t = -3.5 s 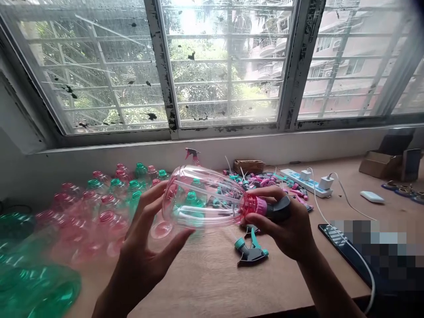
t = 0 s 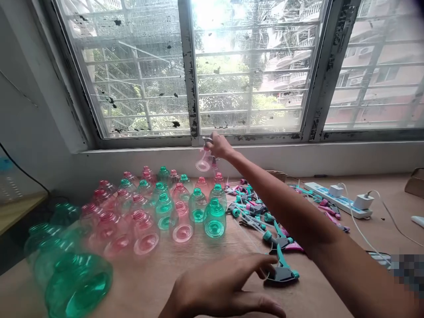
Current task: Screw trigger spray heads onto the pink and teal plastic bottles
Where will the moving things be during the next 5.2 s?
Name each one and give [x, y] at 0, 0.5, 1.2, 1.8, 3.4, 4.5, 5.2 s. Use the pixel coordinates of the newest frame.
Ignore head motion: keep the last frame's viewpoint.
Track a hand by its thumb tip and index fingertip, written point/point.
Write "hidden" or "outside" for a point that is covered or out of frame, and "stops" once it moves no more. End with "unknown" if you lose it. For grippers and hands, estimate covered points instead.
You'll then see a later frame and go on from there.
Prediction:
pink plastic bottle: [205, 160] [207, 181] [209, 176] stops
pink and black trigger spray head: [209, 141] [206, 164] stops
teal plastic bottle: [215, 219] [215, 219] [215, 219] hidden [228, 219] [245, 218] [241, 207]
teal and black trigger spray head: [281, 275] [281, 275] [281, 275] [281, 275] [366, 235] [322, 225] [308, 219]
left hand: outside/[287, 271] [275, 305]/[281, 284] [228, 222]/[216, 196] unknown
right hand: [202, 143]/[203, 139] [204, 165]/[205, 161] [224, 184]/[222, 176] [279, 301]/[260, 269] [388, 219]/[318, 223] [287, 232]/[291, 214] [277, 228]/[278, 212]

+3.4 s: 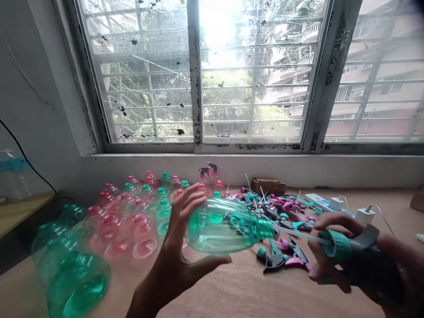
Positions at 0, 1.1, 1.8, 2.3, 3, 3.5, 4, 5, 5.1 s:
teal plastic bottle: [224, 226] [242, 225] [239, 215] [244, 216] [236, 218] stops
teal and black trigger spray head: [354, 249] [314, 237] [302, 230] [307, 228] [301, 232] [296, 232] stops
left hand: [228, 257]/[209, 200] [228, 248]/[219, 207] [226, 237]/[201, 190] [222, 238]/[206, 193] [228, 242]/[207, 195] [229, 239]/[209, 194] [226, 240]/[206, 195] [227, 242]/[207, 195] [222, 237]/[207, 197]
right hand: [373, 234]/[311, 235] [280, 242]/[284, 225] [271, 238]/[273, 222] [277, 234]/[277, 217] [271, 237]/[272, 221] [269, 239]/[269, 222] [269, 239]/[269, 223] stops

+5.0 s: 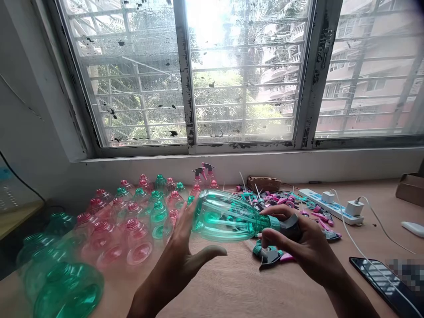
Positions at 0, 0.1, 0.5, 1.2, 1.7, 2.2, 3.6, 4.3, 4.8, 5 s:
teal plastic bottle: [227, 216] [226, 218] [228, 214] [228, 212] [229, 213] [229, 209] [227, 209] [227, 211] [228, 208] [226, 213]
left hand: [220, 242]/[199, 196] [215, 237]/[199, 198] [217, 240]/[199, 197] [211, 229]/[200, 194] [213, 229]/[208, 204] [214, 231]/[205, 200] [204, 226]/[201, 198] [215, 241]/[201, 202] [208, 228]/[203, 201] [211, 228]/[204, 209]

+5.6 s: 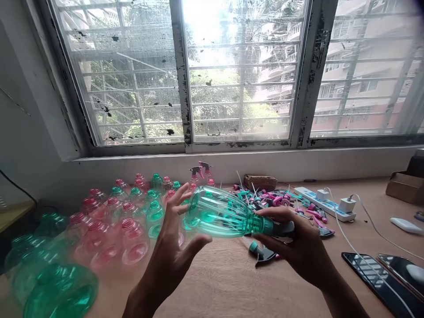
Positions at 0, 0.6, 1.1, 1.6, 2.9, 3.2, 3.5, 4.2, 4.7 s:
left hand: [209, 229]/[200, 205] [206, 224]/[201, 213] [215, 237]/[202, 209] [213, 235]/[202, 207] [212, 230]/[202, 208] [205, 224]/[203, 204] [207, 228]/[199, 207] [210, 233]/[199, 201] [211, 233]/[200, 203]
right hand: [255, 236]/[257, 220] [257, 236]/[257, 223] [259, 232]/[260, 218] [260, 230]/[260, 217] [257, 228]/[261, 213] [257, 227]/[260, 213] stops

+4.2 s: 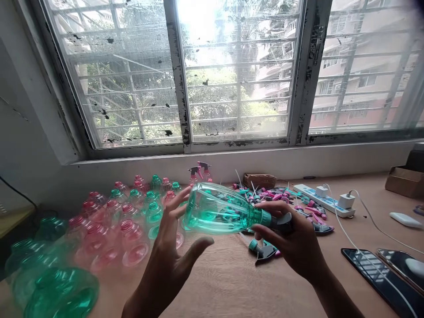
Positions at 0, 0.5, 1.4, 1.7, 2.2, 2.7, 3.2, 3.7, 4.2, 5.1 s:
left hand: [208, 233]/[195, 202] [208, 234]/[197, 204] [202, 228]/[200, 211] [209, 233]/[199, 208] [204, 228]/[198, 204] [199, 226]/[199, 206] [205, 228]/[201, 207] [203, 227]/[200, 209] [200, 224]/[197, 205] [204, 231]/[196, 203]

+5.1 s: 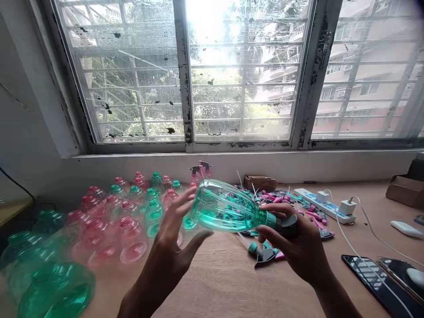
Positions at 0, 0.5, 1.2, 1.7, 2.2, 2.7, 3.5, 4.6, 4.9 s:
teal plastic bottle: [225, 207] [225, 207] [225, 211] [226, 211] [223, 211] [206, 238] [226, 150] [216, 182] [216, 182]
teal and black trigger spray head: [282, 223] [281, 224] [281, 224] [275, 228] [272, 226] [257, 245] [259, 149] [219, 168] [220, 168]
left hand: [207, 230]/[200, 201] [204, 226]/[201, 200] [210, 231]/[202, 202] [201, 227]/[199, 204] [201, 226]/[199, 204] [183, 212]/[197, 209] [180, 204]/[176, 188] [202, 217]/[205, 203] [215, 227]/[218, 211]
right hand: [257, 229]/[261, 212] [256, 228]/[259, 213] [258, 225]/[258, 216] [261, 216]/[257, 217] [255, 221]/[253, 219] [246, 252]/[237, 237] [252, 150]/[252, 145] [215, 171]/[217, 167] [215, 171]/[217, 166]

